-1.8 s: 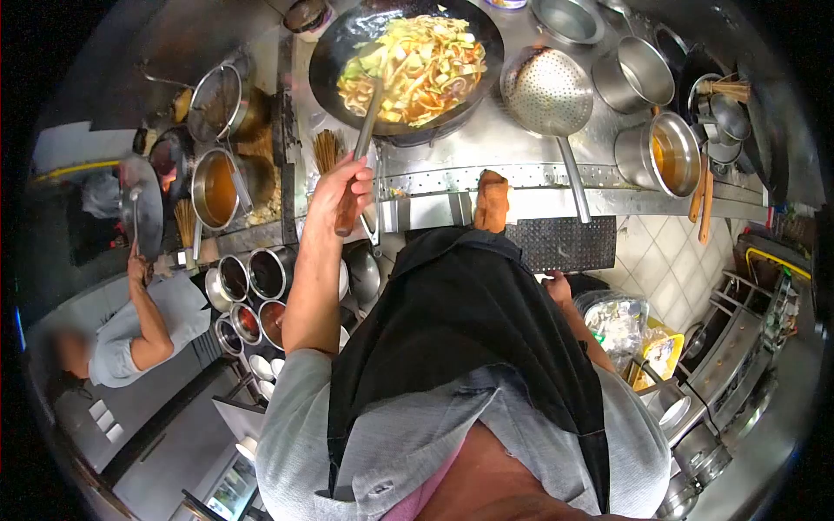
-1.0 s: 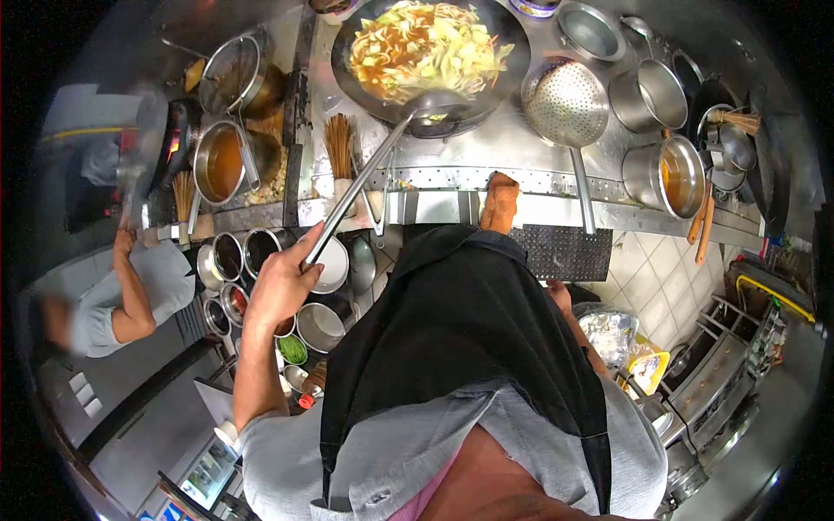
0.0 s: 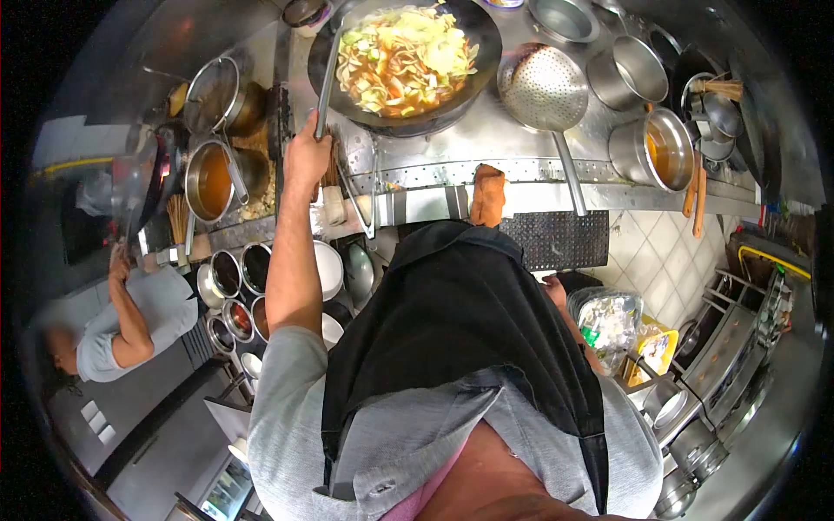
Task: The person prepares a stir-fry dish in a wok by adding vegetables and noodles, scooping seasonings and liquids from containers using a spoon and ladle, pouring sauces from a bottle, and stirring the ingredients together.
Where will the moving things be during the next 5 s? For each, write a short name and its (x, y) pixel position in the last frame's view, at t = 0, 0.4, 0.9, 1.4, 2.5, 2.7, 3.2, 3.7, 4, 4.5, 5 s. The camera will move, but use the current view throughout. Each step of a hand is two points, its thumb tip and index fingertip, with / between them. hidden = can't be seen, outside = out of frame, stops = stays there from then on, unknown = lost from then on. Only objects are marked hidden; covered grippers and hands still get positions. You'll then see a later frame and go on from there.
long steel ladle with wooden handle: (331, 76) (348, 145) (321, 76) (353, 125) (366, 100) (350, 75) (388, 69) (349, 149) (334, 171) (327, 121) (362, 130)
left hand: (329, 140)/(315, 113) (357, 205)/(343, 185) (323, 133)/(309, 108) (339, 175)/(344, 157) (359, 168)/(349, 139) (351, 130)/(337, 103) (362, 126)/(366, 94) (312, 238)/(312, 198) (308, 258)/(303, 222) (342, 174)/(321, 152) (337, 216)/(329, 181)

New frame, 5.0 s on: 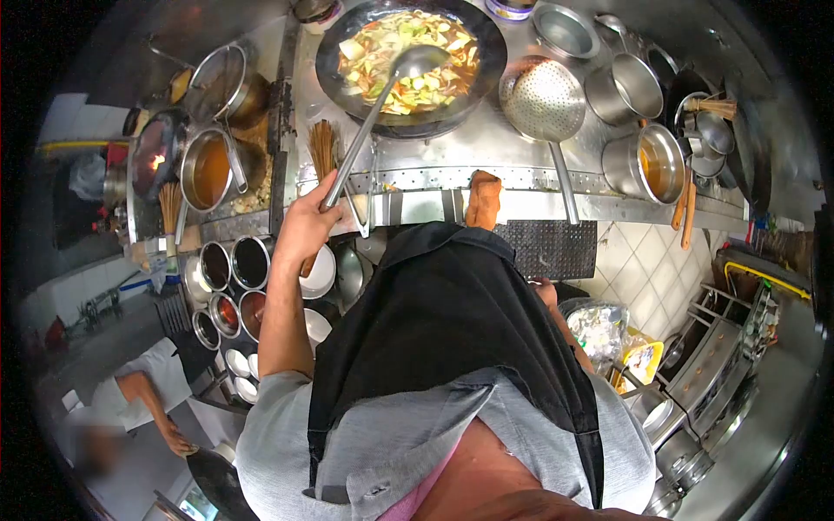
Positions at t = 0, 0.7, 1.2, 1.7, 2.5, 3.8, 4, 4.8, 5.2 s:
long steel ladle with wooden handle: (370, 125) (372, 101) (374, 121) (330, 99) (378, 147) (341, 121) (348, 126) (364, 130) (410, 107)
left hand: (339, 208)/(332, 174) (361, 136)/(366, 129) (347, 164)/(354, 158) (340, 146)/(334, 124) (370, 246)/(352, 207) (357, 176)/(334, 150) (350, 203)/(335, 172) (369, 214)/(354, 191) (427, 174)/(425, 163)
right hand: (532, 284)/(534, 278) (531, 294)/(533, 286) (533, 286)/(535, 280) (533, 286)/(534, 279) (555, 277)/(556, 271) (541, 277)/(540, 277) (526, 287)/(527, 283) (519, 285)/(523, 280) (497, 221)/(489, 216)

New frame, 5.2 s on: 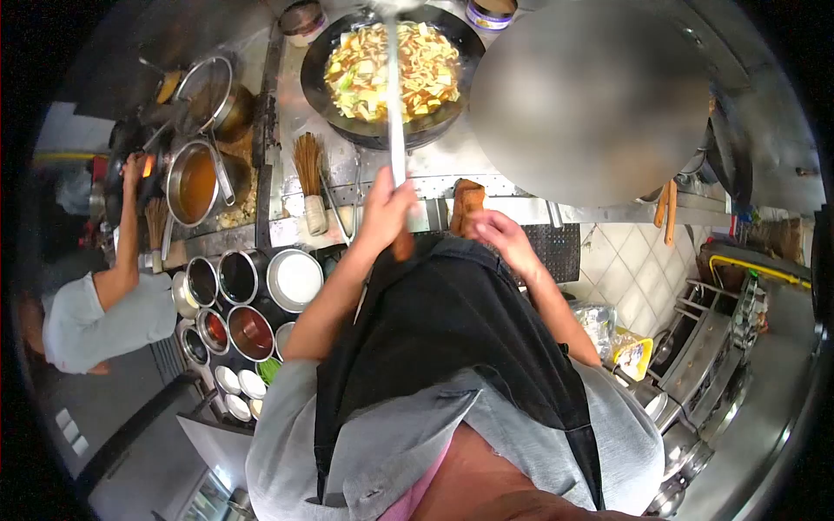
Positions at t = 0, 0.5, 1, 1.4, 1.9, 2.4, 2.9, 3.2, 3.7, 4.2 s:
long steel ladle with wooden handle: (396, 117) (577, 86) (578, 95) (530, 176) (251, 426) (223, 421) (221, 414) (218, 420) (206, 416) (274, 226)
left hand: (413, 182)/(411, 172) (446, 239)/(442, 232) (460, 308)/(457, 302) (504, 271)/(488, 240) (307, 468)/(285, 447) (254, 432)/(252, 427) (250, 426)/(246, 418) (248, 428)/(247, 426) (251, 447)/(242, 435) (307, 321)/(291, 282)
right hand: (483, 226)/(475, 221) (574, 125)/(574, 122) (576, 127)/(586, 123) (509, 225)/(500, 209) (451, 305)/(445, 284) (498, 298)/(503, 279) (492, 298)/(497, 280) (490, 298)/(494, 279) (486, 307)/(488, 289) (514, 294)/(521, 278)

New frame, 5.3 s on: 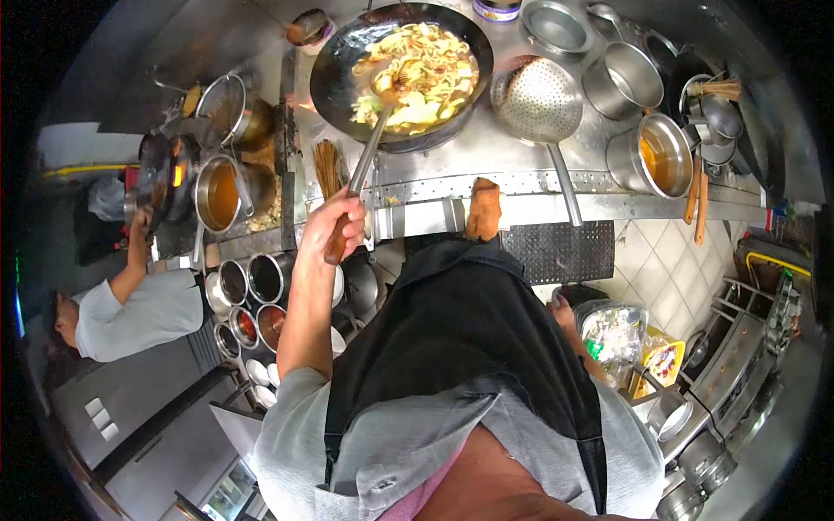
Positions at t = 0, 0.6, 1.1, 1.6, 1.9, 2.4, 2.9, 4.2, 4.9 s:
long steel ladle with wooden handle: (373, 143) (326, 98) (342, 146) (348, 99) (352, 120) (371, 172) (372, 153) (440, 112) (584, 75)
left hand: (354, 198)/(353, 196) (328, 158)/(322, 134) (338, 216)/(330, 186) (336, 154)/(334, 127) (334, 188)/(334, 158) (340, 271)/(336, 229) (346, 249)/(341, 212) (462, 195)/(456, 181) (470, 299)/(465, 291)
right hand: (548, 304)/(559, 295) (539, 297)/(550, 284) (537, 303)/(549, 291) (540, 298)/(552, 285) (539, 304)/(551, 290) (530, 285)/(542, 271) (526, 291)/(539, 278) (468, 217)/(454, 209) (590, 110)/(589, 109)

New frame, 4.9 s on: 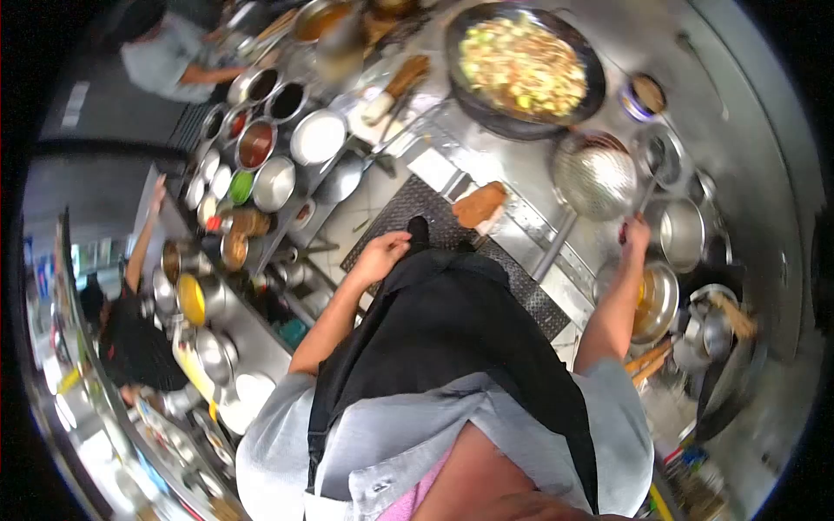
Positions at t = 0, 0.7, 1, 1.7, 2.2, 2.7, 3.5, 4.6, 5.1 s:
long steel ladle with wooden handle: (646, 193) (400, 191) (269, 195) (284, 184) (288, 190) (283, 193) (280, 180) (287, 190) (286, 192)
left hand: (408, 244)/(410, 237) (387, 236)/(400, 214) (266, 250)/(263, 224) (284, 249)/(271, 216) (288, 258)/(274, 221) (277, 259)/(269, 222) (281, 242)/(269, 207) (288, 248)/(276, 209) (280, 253)/(272, 214)
right hand: (626, 219)/(626, 219) (373, 253)/(373, 245) (324, 223)/(326, 225) (331, 150)/(332, 148) stops

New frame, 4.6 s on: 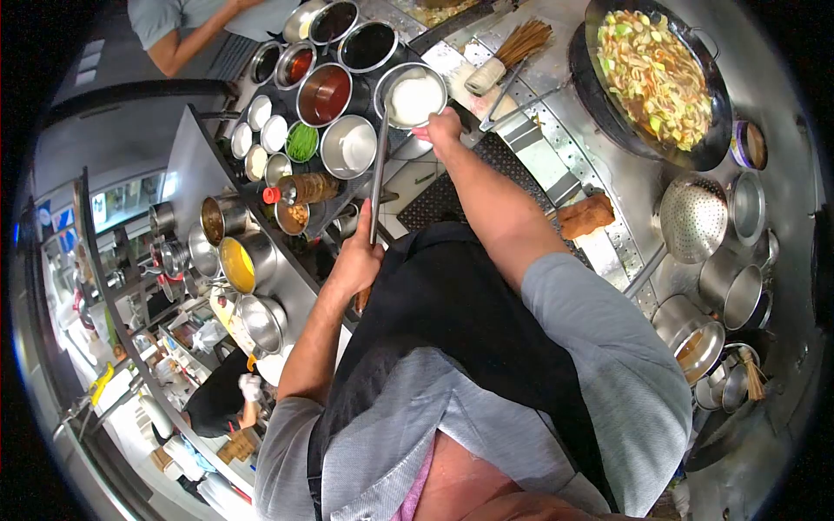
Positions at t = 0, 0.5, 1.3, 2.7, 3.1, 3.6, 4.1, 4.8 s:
long steel ladle with wooden handle: (379, 176) (379, 180) (365, 176) (365, 179) (354, 167) (365, 188) (355, 181) (345, 179)
left hand: (378, 249)/(364, 199) (370, 258)/(359, 206) (364, 264)/(348, 220) (354, 249)/(350, 200) (333, 231)/(337, 191) (361, 259)/(349, 215) (346, 251)/(337, 207) (327, 236)/(327, 196)

